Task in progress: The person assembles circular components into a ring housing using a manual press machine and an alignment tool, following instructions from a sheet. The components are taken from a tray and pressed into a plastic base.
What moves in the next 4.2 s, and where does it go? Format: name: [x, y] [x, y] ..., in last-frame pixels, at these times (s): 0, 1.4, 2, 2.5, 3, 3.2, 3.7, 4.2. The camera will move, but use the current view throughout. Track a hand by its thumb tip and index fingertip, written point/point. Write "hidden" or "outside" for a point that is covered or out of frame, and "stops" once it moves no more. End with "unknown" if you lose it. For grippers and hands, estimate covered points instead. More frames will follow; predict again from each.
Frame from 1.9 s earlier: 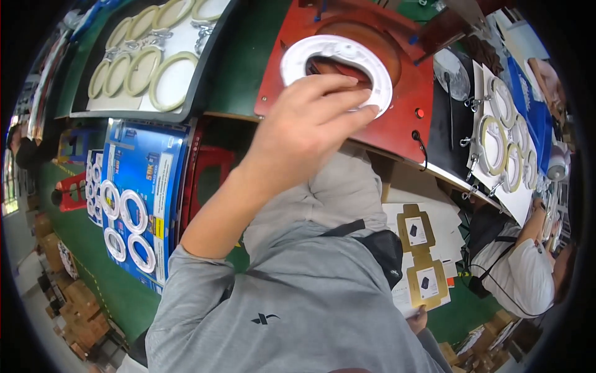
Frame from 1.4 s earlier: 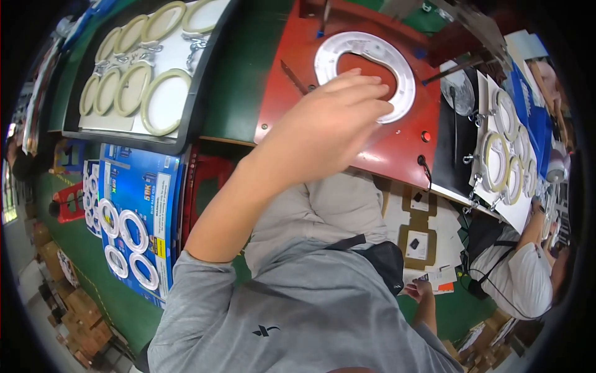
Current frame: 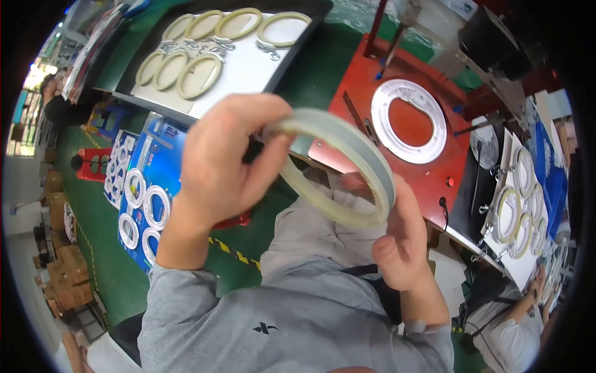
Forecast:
beige toothed ring with clasp: [331, 168] [376, 170] [374, 169] [357, 201] [399, 222] [387, 228] [384, 234] [354, 226]
black grease brush: [477, 177] [475, 165] [487, 143] [501, 176] [461, 195] [440, 187] [451, 235] [513, 171]
left hand: [282, 127]/[279, 106] [342, 173]/[350, 150] [341, 173]/[348, 151] [328, 164]/[344, 142] [364, 168]/[394, 146] [348, 166]/[387, 145] [352, 191]/[387, 184] [342, 214]/[371, 192]
right hand: [368, 235]/[369, 177] [473, 176]/[479, 181] [486, 147]/[488, 146] [503, 196]/[501, 187] [474, 226]/[480, 209] [461, 217]/[470, 199] [470, 261]/[477, 242] [520, 209]/[517, 193]

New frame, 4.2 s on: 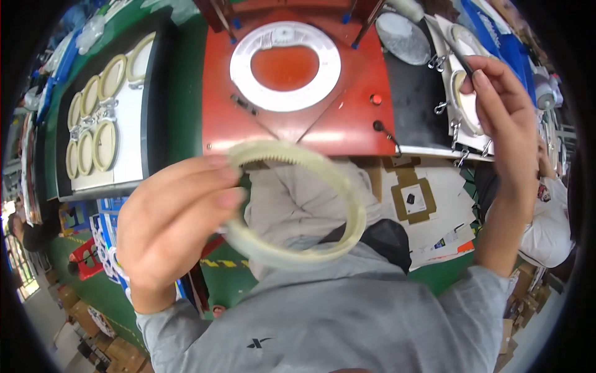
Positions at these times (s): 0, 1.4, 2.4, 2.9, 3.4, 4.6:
beige toothed ring with clasp: [292, 203] [276, 36] [304, 32] [298, 25] [327, 29] [243, 57]
black grease brush: [452, 48] [406, 55] stops
left hand: [234, 216]/[233, 185] [246, 56]/[237, 67] [340, 65]/[324, 33] [333, 54]/[316, 33] [353, 57]/[343, 35] [189, 169]/[220, 107]
right hand: [485, 92]/[472, 74] [288, 86]/[287, 66] unknown

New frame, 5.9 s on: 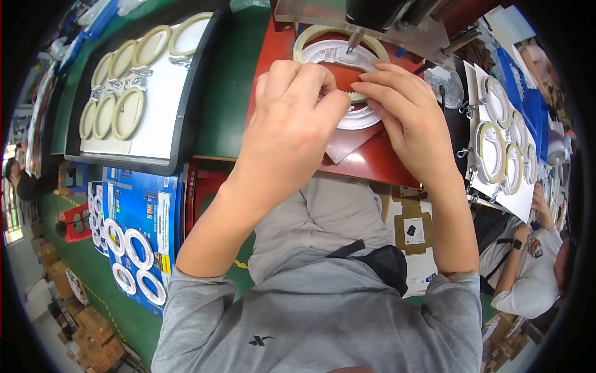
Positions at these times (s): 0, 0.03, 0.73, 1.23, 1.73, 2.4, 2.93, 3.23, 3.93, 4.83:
beige toothed ring with clasp: [341, 62] [341, 62] [346, 66] [342, 67] [345, 74] [343, 80] stops
left hand: [335, 110]/[340, 103] [335, 110]/[339, 103] [309, 113]/[311, 105] [301, 128]/[313, 114] [304, 130]/[315, 109] [304, 95]/[297, 80] [311, 83]/[314, 64] [309, 85]/[307, 63] [311, 84]/[304, 59] [314, 81]/[308, 53]
right hand: [378, 102]/[364, 85] [378, 102]/[364, 86] [364, 109]/[360, 94] [366, 111]/[360, 92] [360, 119]/[357, 103] [348, 121]/[345, 108] [352, 123]/[377, 75] [348, 114]/[394, 66] [392, 79]/[402, 62] [391, 65]/[393, 48]

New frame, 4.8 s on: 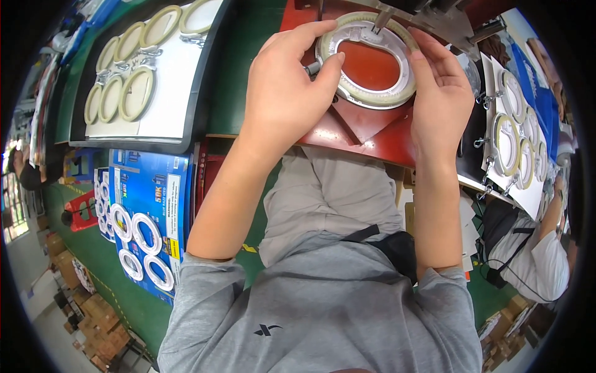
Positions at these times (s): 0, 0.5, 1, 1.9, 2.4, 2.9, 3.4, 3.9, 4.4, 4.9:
white plastic ring base: [368, 64] [368, 64] [368, 64] [368, 64] [360, 64] [370, 158] [517, 187] [521, 183] hidden hidden
beige toothed ring with clasp: [368, 59] [368, 61] [370, 63] [366, 62] [359, 60] [372, 170] [519, 187] [522, 183] hidden hidden
left hand: [337, 60]/[332, 31] [333, 51]/[337, 32] [332, 47]/[336, 27] [334, 50]/[320, 26] [326, 54]/[308, 51] [327, 218]/[324, 169] [380, 223]/[395, 210] [342, 192]/[345, 186] [285, 183]/[285, 180] [159, 213]/[154, 226]
right hand: [415, 49]/[416, 33] [408, 43]/[395, 25] [406, 41]/[399, 28] unknown

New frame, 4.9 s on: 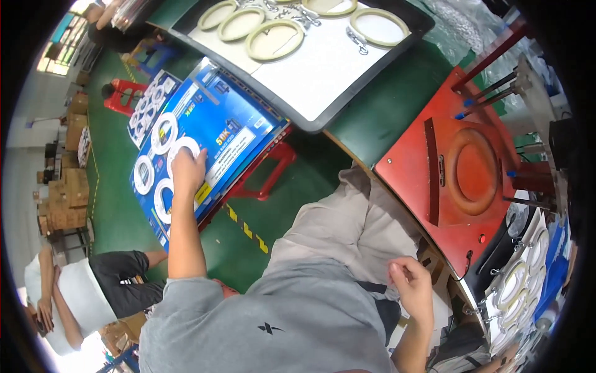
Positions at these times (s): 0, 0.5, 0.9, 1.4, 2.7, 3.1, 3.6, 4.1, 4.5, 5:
white plastic ring base: [184, 157] [315, 155] [472, 167] [470, 169] [480, 178] stops
beige toothed ring with clasp: [379, 27] [379, 27] [379, 27] [379, 26] [422, 235] [435, 247] [421, 223] [418, 212] [416, 215] [443, 265]
black grease brush: [495, 248] [495, 248] [495, 248] [495, 248] [495, 248] [495, 248] [495, 248] [516, 223] [517, 227] [509, 275]
left hand: [203, 151]/[189, 158] [198, 130]/[257, 123] [457, 212]/[468, 195] [371, 13]/[348, 4] [376, 213]/[399, 184] [383, 236]/[403, 211] [387, 214]/[405, 193] [386, 199]/[401, 181] [386, 201]/[401, 183] [425, 207]/[463, 201]
right hand: [393, 268]/[389, 265] [382, 248]/[378, 243] [445, 247]/[445, 238] [414, 232]/[441, 204] [453, 257]/[465, 224] [462, 269]/[473, 255] [500, 246]/[506, 242] [508, 235]/[510, 240] [516, 236]/[514, 238] [504, 294]/[502, 279]

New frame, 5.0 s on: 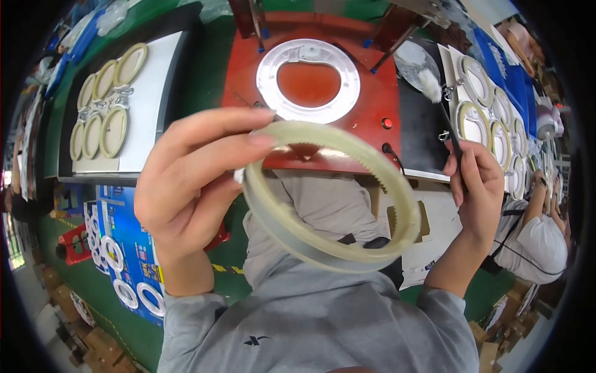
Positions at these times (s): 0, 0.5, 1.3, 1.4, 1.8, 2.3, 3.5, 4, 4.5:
beige toothed ring with clasp: [331, 196] [331, 211] [334, 238] [313, 215] [305, 202] [293, 131] [318, 59] [321, 55] [303, 58]
black grease brush: [450, 131] [351, 150] [406, 251] [406, 221] [430, 98] [427, 106] stops
left hand: [242, 172]/[255, 138] [248, 176]/[258, 144] [294, 239]/[320, 235] [282, 234]/[306, 229] [227, 188]/[237, 162] [234, 134]/[227, 110] [302, 78]/[299, 57] [325, 96]/[309, 64] [354, 83]/[341, 55]
right hand: [467, 151]/[450, 140] [410, 172]/[397, 146] [451, 239]/[439, 227] [458, 203]/[443, 196] [432, 127]/[435, 107] [429, 117]/[434, 104] unknown

